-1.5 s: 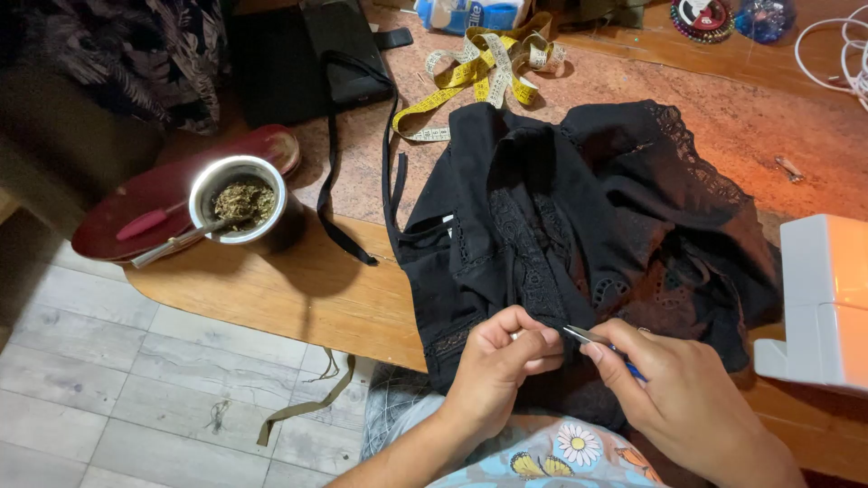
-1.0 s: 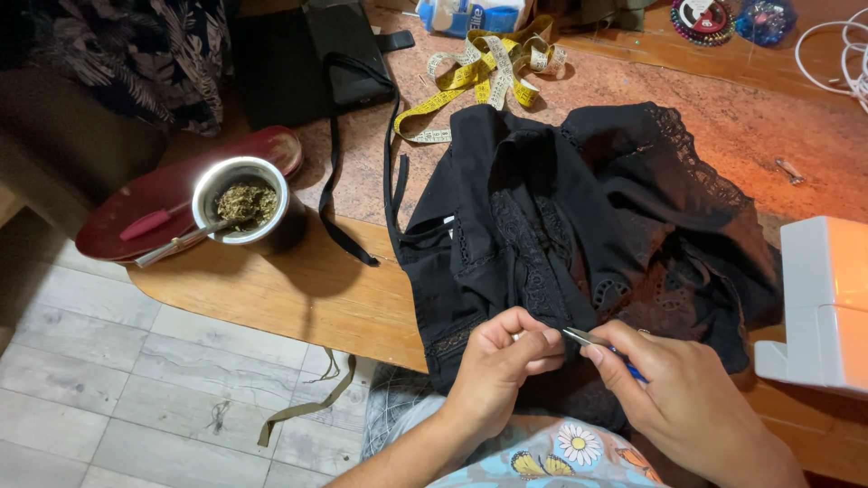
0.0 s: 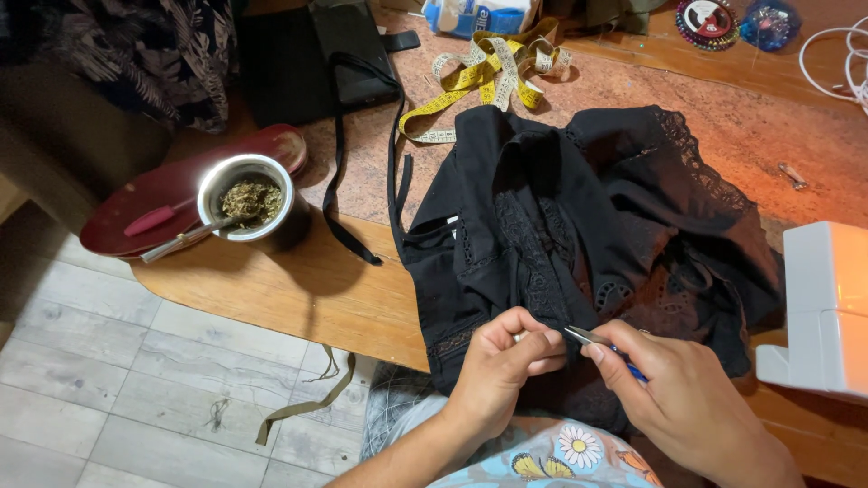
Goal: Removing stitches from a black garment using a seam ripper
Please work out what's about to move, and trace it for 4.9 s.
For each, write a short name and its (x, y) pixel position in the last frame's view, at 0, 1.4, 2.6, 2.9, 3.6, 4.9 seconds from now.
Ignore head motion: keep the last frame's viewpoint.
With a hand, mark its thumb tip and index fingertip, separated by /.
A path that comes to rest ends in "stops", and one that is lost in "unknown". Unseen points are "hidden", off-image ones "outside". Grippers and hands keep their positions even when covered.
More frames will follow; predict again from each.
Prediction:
black lace-trimmed garment: (587, 252) (590, 261) (591, 256) (592, 255) (594, 263) (603, 272)
blue-handled thread snips: (609, 352) (604, 344) (621, 353) (612, 344) (618, 353) (654, 332)
left hand: (556, 335)/(542, 342) (552, 319)/(538, 336) (553, 311)/(537, 332) (554, 313)/(538, 335) (523, 281)/(522, 287) (582, 340)/(573, 337)
right hand: (595, 356)/(595, 358) (565, 334)/(595, 348) (553, 358)/(600, 342) (550, 346)/(589, 336) (575, 356)/(585, 359) (605, 341)/(603, 312)

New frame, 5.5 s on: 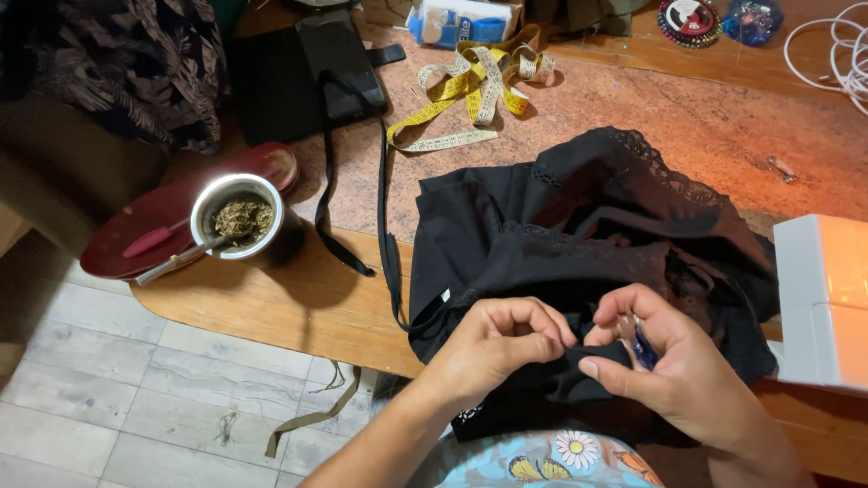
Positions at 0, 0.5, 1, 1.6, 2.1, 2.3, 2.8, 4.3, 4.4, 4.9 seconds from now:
blue-handled thread snips: (642, 347) (658, 366) (644, 345) (605, 383) (607, 381) (608, 379) (608, 376) (647, 372) stops
left hand: (561, 346)/(556, 349) (565, 392)/(547, 384) (569, 382)/(542, 379) (570, 364)/(549, 364) (571, 363)/(548, 364) (571, 363)/(549, 364) (574, 364)/(549, 363) (555, 398)/(555, 404) (555, 398)/(557, 404) (561, 386)/(556, 403)
right hand: (585, 365)/(599, 329) (602, 377)/(623, 346) (594, 353)/(611, 333) (589, 384)/(580, 407) (588, 384)/(578, 407) (588, 384)/(580, 405) (587, 375)/(585, 410) (603, 372)/(591, 367) (598, 381)/(590, 381) (594, 381)/(593, 369)

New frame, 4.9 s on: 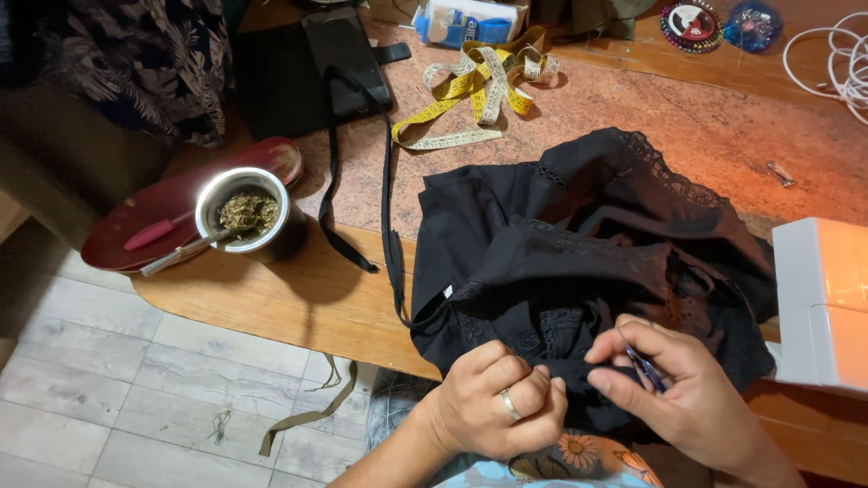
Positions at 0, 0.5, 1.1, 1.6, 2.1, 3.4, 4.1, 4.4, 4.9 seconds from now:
blue-handled thread snips: (644, 369) (619, 342) (598, 348) (598, 367) (616, 331) (601, 299) (577, 319) (619, 340) (577, 359)
left hand: (563, 382)/(558, 399) (534, 343)/(541, 344) (508, 348)/(524, 338) (529, 349)/(537, 348) (537, 356)/(534, 352) (553, 364)/(554, 367) (542, 349)/(537, 352) (541, 352)/(541, 349) (543, 357)/(544, 352)
right hand: (594, 378)/(593, 366) (565, 374)/(577, 346) (566, 352)/(554, 345) (544, 385)/(557, 365) (566, 324)/(560, 317) (557, 316)/(560, 307) (547, 330)/(553, 315) (591, 338)/(573, 331) (554, 370)/(571, 348)

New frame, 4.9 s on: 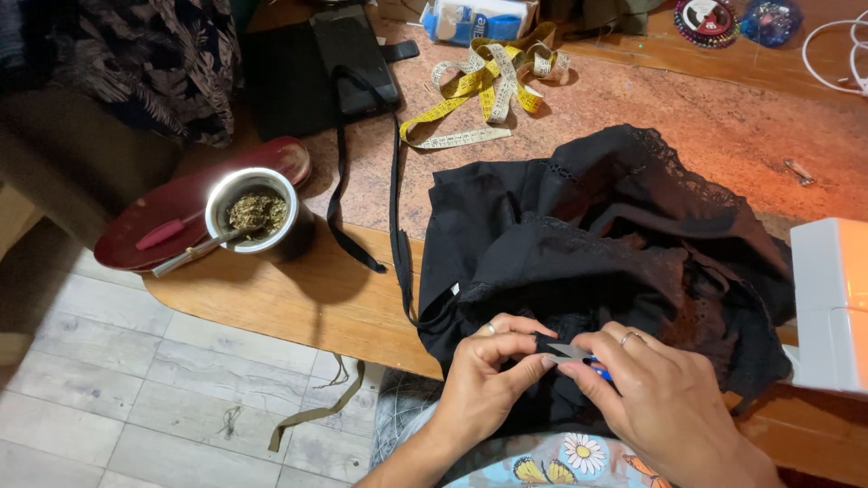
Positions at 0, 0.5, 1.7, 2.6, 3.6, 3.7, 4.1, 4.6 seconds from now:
blue-handled thread snips: (589, 362) (586, 362) (582, 364) (569, 409) (585, 357) (585, 357) (579, 356) (577, 354)
right hand: (565, 373)/(583, 351) (562, 369)/(580, 347) (558, 370)/(577, 346) (536, 447)/(568, 397) (549, 357)/(593, 355) (547, 358)/(592, 354) (546, 357)/(584, 350) (539, 364)/(579, 348)

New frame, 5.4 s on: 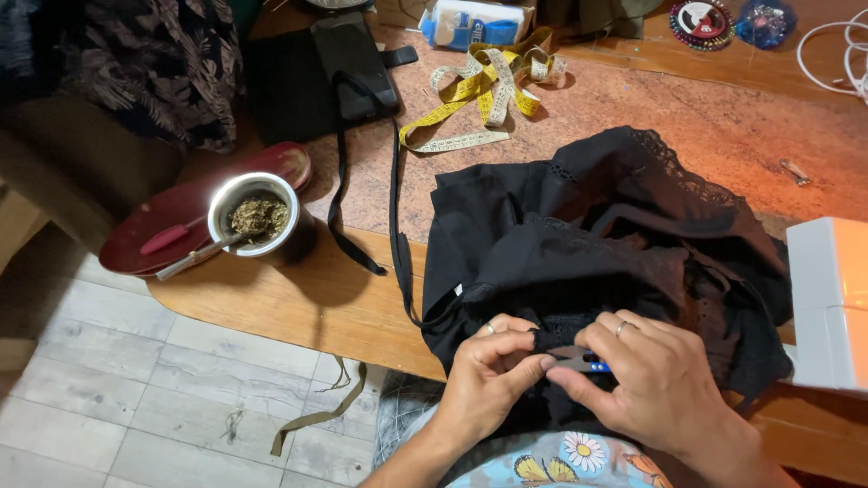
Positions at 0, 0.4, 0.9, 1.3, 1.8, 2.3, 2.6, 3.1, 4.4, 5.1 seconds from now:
blue-handled thread snips: (586, 361) (584, 353) (596, 363) (586, 351) (593, 376) (581, 375) (599, 350) (619, 334) (587, 359) (589, 355)
right hand: (549, 368)/(593, 357) (552, 357)/(591, 350) (548, 377)/(605, 364) (546, 361)/(596, 345) (540, 414)/(587, 371) (551, 373)/(558, 344) (572, 329)/(575, 322) (584, 329)/(582, 330) (561, 365)/(572, 335) (562, 359)/(575, 333)

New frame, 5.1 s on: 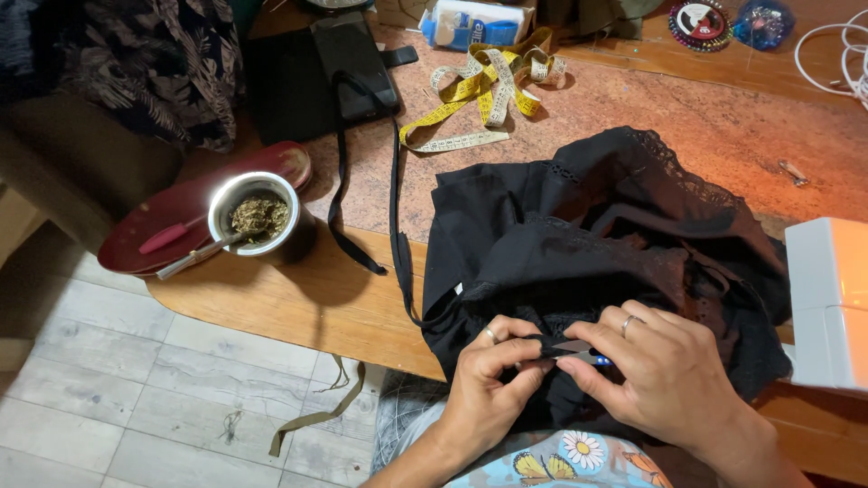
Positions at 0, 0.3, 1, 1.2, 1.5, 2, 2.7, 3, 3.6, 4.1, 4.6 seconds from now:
blue-handled thread snips: (587, 354) (587, 354) (580, 361) (576, 359) (574, 359) (632, 365) (623, 369) (630, 370) (620, 361) (612, 369) (628, 356)
left hand: (550, 362)/(549, 352) (548, 363)/(549, 352) (547, 368)/(542, 377) (548, 366)/(536, 378) (544, 368)/(532, 384) (554, 366)/(556, 365) (557, 366)/(563, 355) (554, 365)/(554, 365) (548, 365)/(550, 367) (551, 365)/(551, 370) (549, 365)/(548, 374)
right hand: (561, 358)/(574, 332) (558, 362)/(571, 333) (542, 375)/(559, 342) (544, 374)/(554, 332) (542, 385)/(547, 329) (559, 377)/(576, 323) (578, 345)/(571, 342) (569, 373)/(582, 353) (577, 364)/(591, 368) (555, 385)/(577, 359) (604, 350)/(600, 350)

